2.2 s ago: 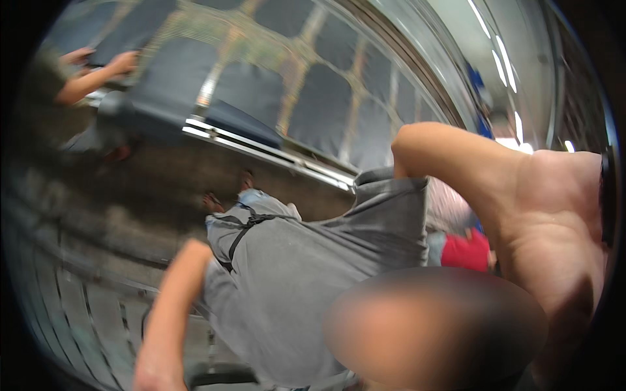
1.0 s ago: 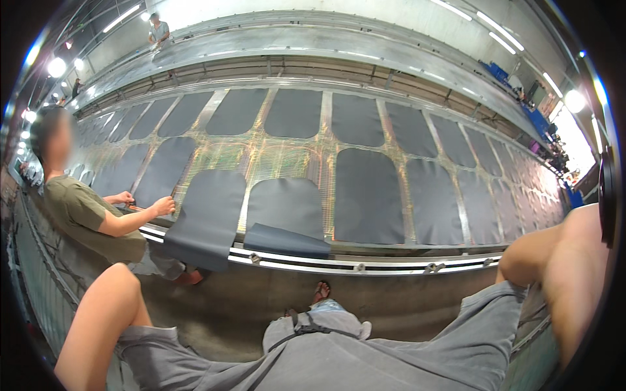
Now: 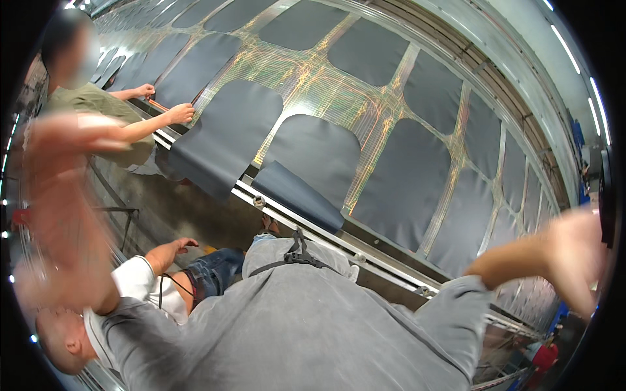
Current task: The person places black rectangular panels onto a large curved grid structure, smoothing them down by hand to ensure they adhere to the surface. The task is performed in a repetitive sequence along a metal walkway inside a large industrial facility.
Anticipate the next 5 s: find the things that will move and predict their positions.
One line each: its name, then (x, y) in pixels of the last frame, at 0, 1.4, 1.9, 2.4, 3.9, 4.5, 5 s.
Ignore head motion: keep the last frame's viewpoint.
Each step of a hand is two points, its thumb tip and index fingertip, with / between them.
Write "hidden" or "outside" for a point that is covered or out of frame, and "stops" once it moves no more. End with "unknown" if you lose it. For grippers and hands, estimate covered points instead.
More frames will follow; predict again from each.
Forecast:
black panel with rounded corners: (308, 168) (312, 169) (323, 170) (321, 180) (341, 132) (336, 137) (335, 135)
left hand: (176, 184)/(188, 169) (211, 294)/(208, 300) (234, 158)/(229, 169) (268, 165)/(269, 174) (285, 139)/(283, 141) (276, 144)/(273, 145) (275, 145)/(271, 148)
right hand: (591, 206)/(567, 144) (352, 222)/(353, 223) (346, 218)/(351, 216) (371, 225)/(351, 231) (353, 182)/(358, 186) (349, 190)/(353, 194) (348, 190)/(352, 195)

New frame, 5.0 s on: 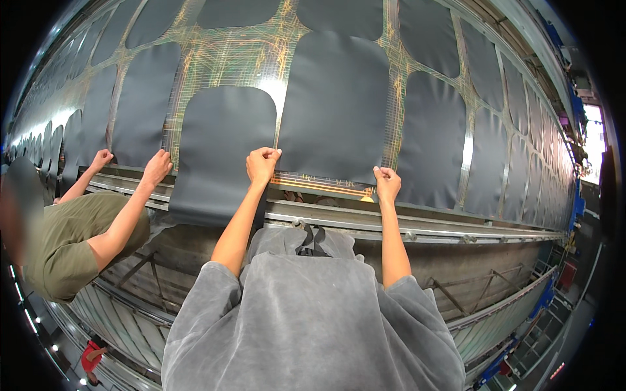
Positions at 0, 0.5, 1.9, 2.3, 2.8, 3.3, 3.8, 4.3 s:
left hand: (280, 150)/(275, 153) (278, 160)/(273, 163) (277, 162)/(273, 166) stops
right hand: (375, 167)/(379, 169) (374, 176)/(377, 179) (371, 178)/(376, 181) stops

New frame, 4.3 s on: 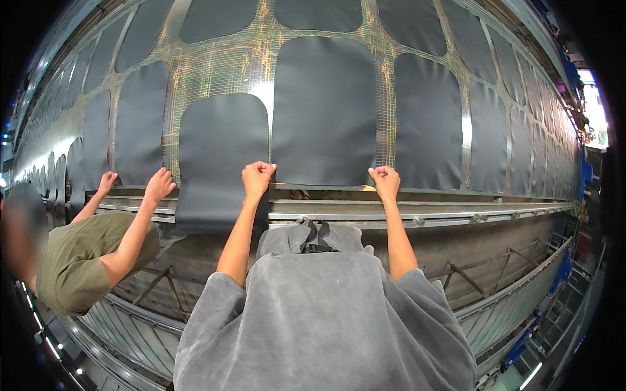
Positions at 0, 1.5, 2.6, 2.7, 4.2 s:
left hand: (275, 165)/(270, 170) (322, 156)/(315, 132) (313, 137)/(311, 115) (310, 146)/(308, 123) (325, 174)/(323, 151)
right hand: (371, 170)/(376, 172) (335, 167)/(340, 144) (315, 146)/(313, 125) (314, 158)/(311, 136) (334, 171)/(343, 150)

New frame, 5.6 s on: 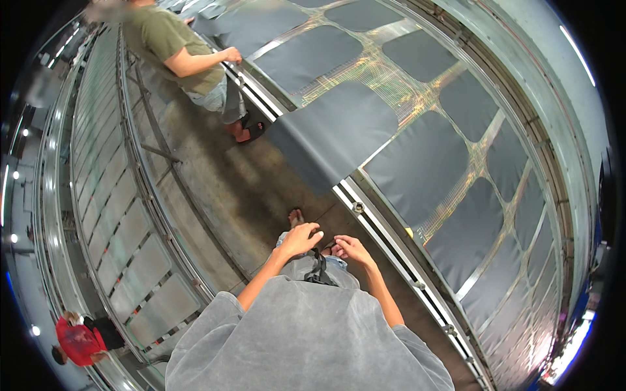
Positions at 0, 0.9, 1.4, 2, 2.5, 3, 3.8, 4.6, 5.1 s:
black panel with rounded corners: (333, 134) (312, 113) (282, 136) (292, 84) (370, 76) (418, 44) (376, 108) (371, 110) (369, 114)
left hand: (322, 235)/(318, 227) (237, 174)/(254, 184) (232, 134)/(253, 138) (230, 84)/(253, 81) (338, 16)/(343, 26) (371, 10)/(376, 15) (322, 103)/(319, 104) (317, 106)/(313, 106) (311, 111)/(306, 111)
right hand: (336, 239)/(333, 236) (318, 121)/(316, 126) (279, 125)/(282, 128) (392, 141)/(401, 154) (448, 117)/(454, 121) (467, 74)/(463, 76) (377, 156)/(379, 163) (373, 157)/(375, 164) (367, 164)/(370, 170)

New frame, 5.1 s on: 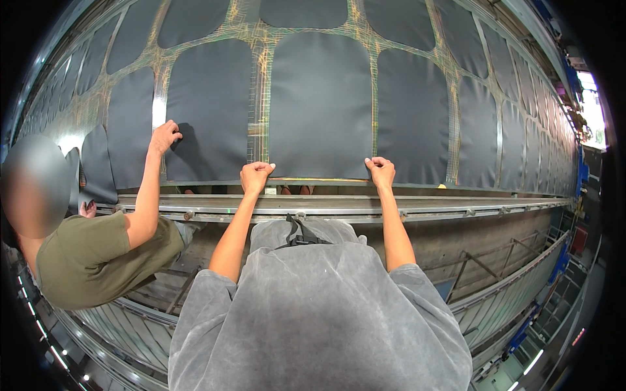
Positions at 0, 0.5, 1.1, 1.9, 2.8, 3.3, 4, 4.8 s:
left hand: (274, 165)/(268, 167) (273, 166)/(266, 167) (272, 165)/(266, 168) (273, 166)/(268, 169) (276, 140)/(268, 143) (273, 132)/(265, 133) stops
right hand: (366, 160)/(372, 160) (364, 162)/(370, 162) (364, 162)/(370, 163) (365, 160)/(370, 162) (367, 135)/(374, 134) (369, 121)/(372, 123) stops

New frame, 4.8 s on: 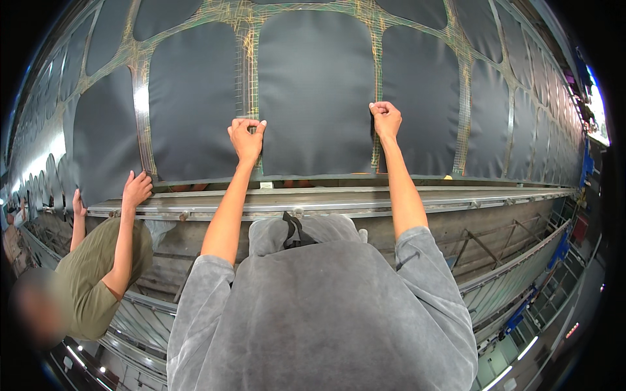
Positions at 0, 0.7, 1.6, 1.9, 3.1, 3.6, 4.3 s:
left hand: (265, 123)/(258, 126) (264, 123)/(257, 126) (329, 123)/(322, 94) (333, 74)/(323, 48) (309, 149)/(300, 123) (290, 183)/(282, 161) (238, 278)/(241, 268)
right hand: (372, 104)/(375, 107) (372, 104)/(375, 107) (326, 126)/(325, 100) (328, 79)/(326, 57) (319, 151)/(326, 128) (297, 181)/(301, 153) (248, 209)/(245, 191)

